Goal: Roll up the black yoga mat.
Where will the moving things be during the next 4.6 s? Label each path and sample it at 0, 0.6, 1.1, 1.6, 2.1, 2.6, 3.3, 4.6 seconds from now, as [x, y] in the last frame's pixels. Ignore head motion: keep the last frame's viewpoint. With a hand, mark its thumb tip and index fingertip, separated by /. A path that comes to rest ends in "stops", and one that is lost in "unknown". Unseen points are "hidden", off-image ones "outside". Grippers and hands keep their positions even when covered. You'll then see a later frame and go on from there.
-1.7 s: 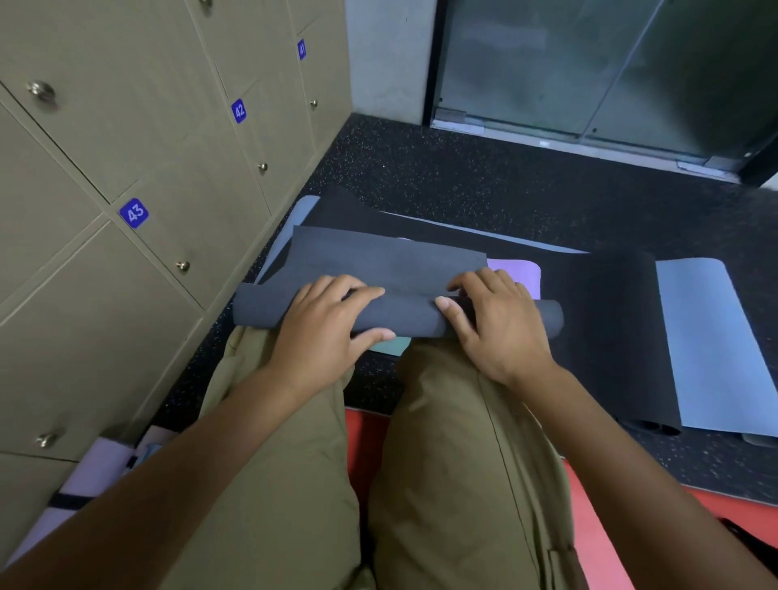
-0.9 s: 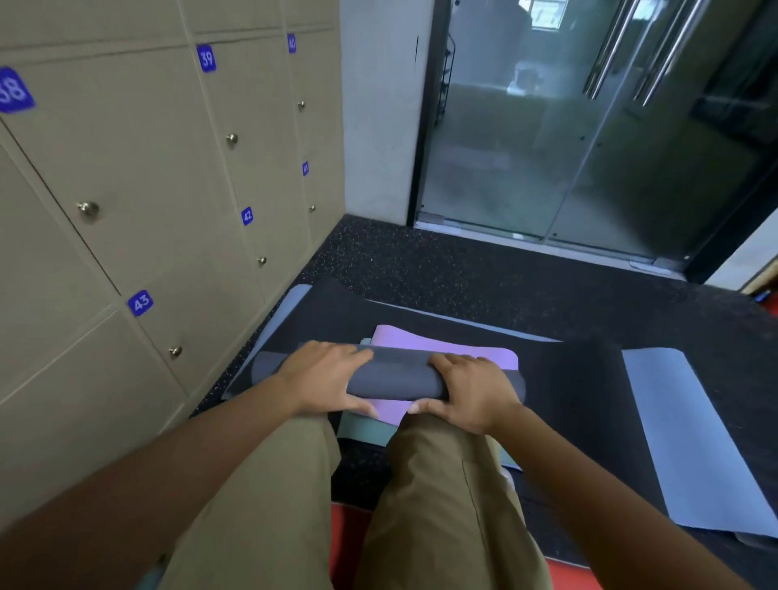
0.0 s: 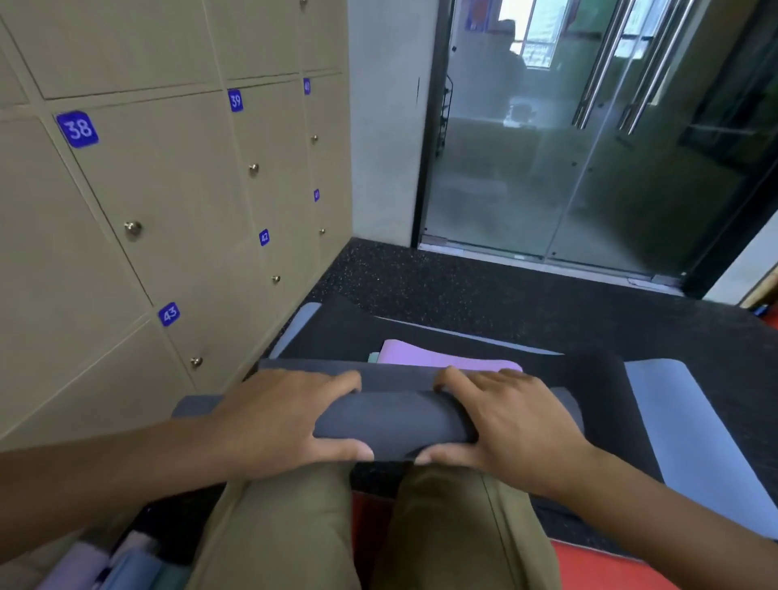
dark grey yoga mat: [389, 416] [384, 571] [383, 564] [379, 550] [386, 526] [374, 520] [378, 489] [371, 424]
left hand: [373, 453]/[347, 407] outside outside/[362, 586] outside/[371, 574] [367, 576]/[370, 525] outside/[371, 522] [363, 518]/[370, 463] [407, 474]/[391, 396]
right hand: [418, 462]/[447, 400] outside outside outside/[433, 551] [427, 584]/[439, 534] [420, 529]/[422, 505] [422, 529]/[429, 461] [440, 454]/[445, 390]

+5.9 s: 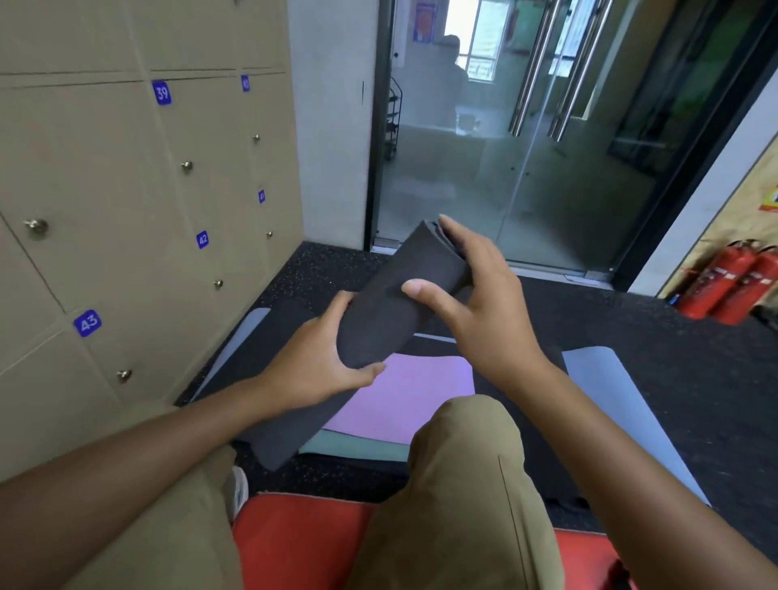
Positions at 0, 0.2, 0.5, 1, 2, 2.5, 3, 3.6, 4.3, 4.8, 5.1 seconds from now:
dark grey yoga mat: [359, 343] [353, 369] [336, 414] [343, 406] [388, 438] [382, 435] [375, 432] [378, 430] [377, 427] [363, 428] [361, 428]
black elastic loop strap: outside outside outside outside outside outside outside outside [569, 497] [544, 440] [543, 423]
left hand: [390, 369]/[371, 309] [401, 387]/[361, 313] [389, 422]/[351, 363] [389, 412]/[355, 364] [521, 489]/[495, 424] [513, 480]/[483, 423] [504, 460]/[477, 405] [502, 454]/[474, 401] [494, 441]/[463, 402] [482, 444]/[452, 400] [481, 440]/[448, 397]
right hand: [407, 280]/[440, 220] [356, 301]/[386, 227] [347, 351]/[351, 279] [365, 362]/[363, 301] [634, 526]/[645, 464] outside/[634, 563] [645, 579]/[644, 572] [640, 580]/outside [572, 502]/[558, 464] [544, 431]/[531, 422] [536, 415]/[529, 403]

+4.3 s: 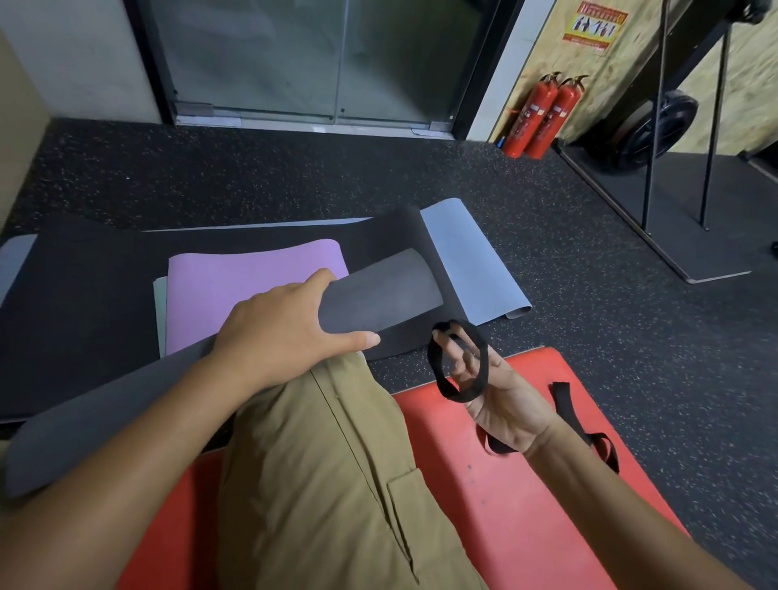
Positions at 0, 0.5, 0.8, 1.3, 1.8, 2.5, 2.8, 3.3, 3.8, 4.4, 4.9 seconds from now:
dark grey yoga mat: [231, 365] [211, 372] [208, 373] [200, 376] [222, 370] [216, 377] [223, 365] [233, 344] [134, 368] [126, 376] outside
black elastic loop strap: [458, 361] [429, 313] [427, 297] [387, 299] [342, 285] [345, 315] [335, 310] [273, 271] [140, 299] [141, 295] outside
left hand: [379, 333]/[336, 297] [367, 340]/[322, 299] [364, 335]/[317, 297] [371, 349]/[326, 305] [357, 334]/[306, 300] [363, 350]/[312, 271] [335, 308]/[327, 252] [261, 255]/[260, 258] [127, 295]/[152, 275] [199, 366]/[145, 301] [34, 220]/outside
right hand: [461, 366]/[442, 330] [427, 303]/[411, 295] [418, 290]/[406, 276] [383, 308]/[378, 265] [340, 318]/[359, 277] [333, 290]/[322, 286] [316, 293]/[325, 258] [294, 259]/[326, 203] [148, 280]/[161, 215] [136, 261]/[153, 222] [84, 158]/[112, 86]

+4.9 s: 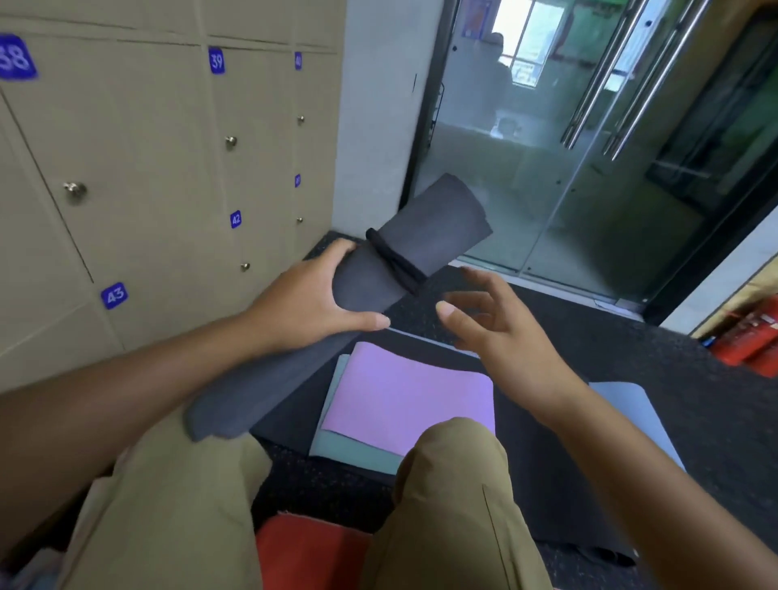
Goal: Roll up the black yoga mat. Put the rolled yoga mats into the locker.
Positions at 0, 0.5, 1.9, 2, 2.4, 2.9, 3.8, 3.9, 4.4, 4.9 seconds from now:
dark grey yoga mat: [340, 307] [131, 371] outside outside outside outside hidden hidden hidden hidden
black elastic loop strap: [395, 260] [230, 307] outside outside outside hidden hidden hidden hidden hidden
left hand: [392, 321]/[366, 260] [226, 368]/[207, 304] outside outside outside [152, 353]/[137, 339] [300, 344]/[290, 343] [300, 342]/[289, 341] [322, 344]/[309, 350] [336, 340]/[320, 349]
right hand: [441, 302]/[458, 263] [311, 313]/[314, 283] [64, 485]/[69, 466] [63, 483]/[67, 466] [99, 401]/[103, 387] [250, 331]/[254, 324] [339, 404]/[344, 387] [337, 406]/[342, 385] [333, 431]/[343, 398] [345, 401]/[344, 403]

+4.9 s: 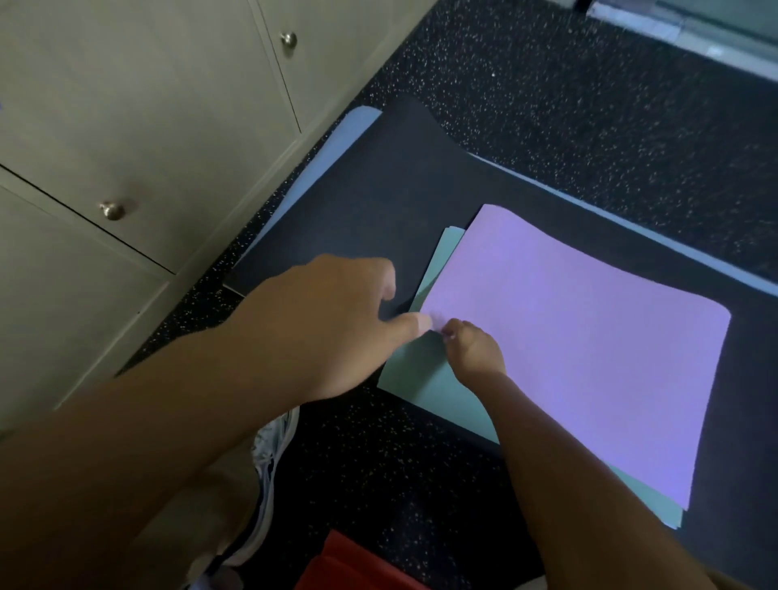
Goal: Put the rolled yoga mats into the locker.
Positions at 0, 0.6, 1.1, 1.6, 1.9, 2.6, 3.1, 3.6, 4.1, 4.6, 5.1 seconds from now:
purple yoga mat: [571, 347] [640, 360] outside outside [664, 401] outside hidden hidden hidden hidden hidden
left hand: [444, 314]/[399, 302] [549, 345]/[513, 270] [662, 334]/[638, 355] [648, 179]/[663, 210] [535, 141]/[510, 130] [629, 319]/[589, 326] unknown
right hand: [452, 335]/[449, 332] [585, 314]/[564, 316] [741, 312]/[718, 297] [611, 402]/[626, 389] [673, 341]/[681, 364] outside unknown

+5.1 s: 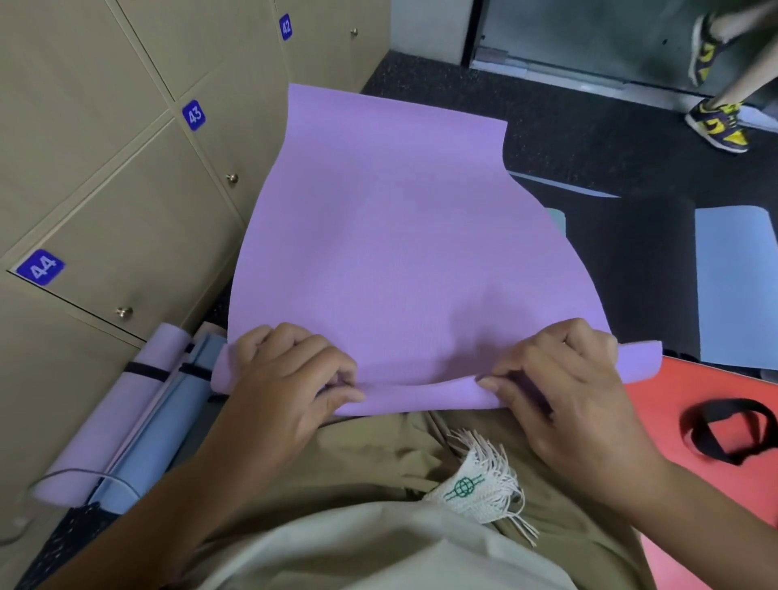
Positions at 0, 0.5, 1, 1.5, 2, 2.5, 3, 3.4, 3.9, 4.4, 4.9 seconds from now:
purple yoga mat: [411, 258] [412, 250] [409, 252] [410, 244] [404, 243] [405, 242] [407, 227] [405, 216] [405, 209] [410, 193] [418, 184]
left hand: [367, 373]/[346, 383] [388, 402]/[339, 383] [378, 414]/[336, 405] [384, 397]/[325, 377] [373, 359]/[339, 375] [368, 365]/[340, 359] [366, 320]/[351, 326] [384, 334]/[353, 322] [376, 287]/[354, 303] [388, 295]/[363, 277] [387, 255]/[379, 269]
right hand: [495, 366]/[500, 373] [471, 392]/[499, 368] [480, 391]/[494, 394] [469, 397]/[499, 373] [466, 377]/[486, 362] [479, 338]/[506, 363] [469, 353]/[492, 342] [466, 324]/[483, 318] [460, 319]/[487, 300] [464, 279]/[485, 280] [468, 271]/[490, 266]

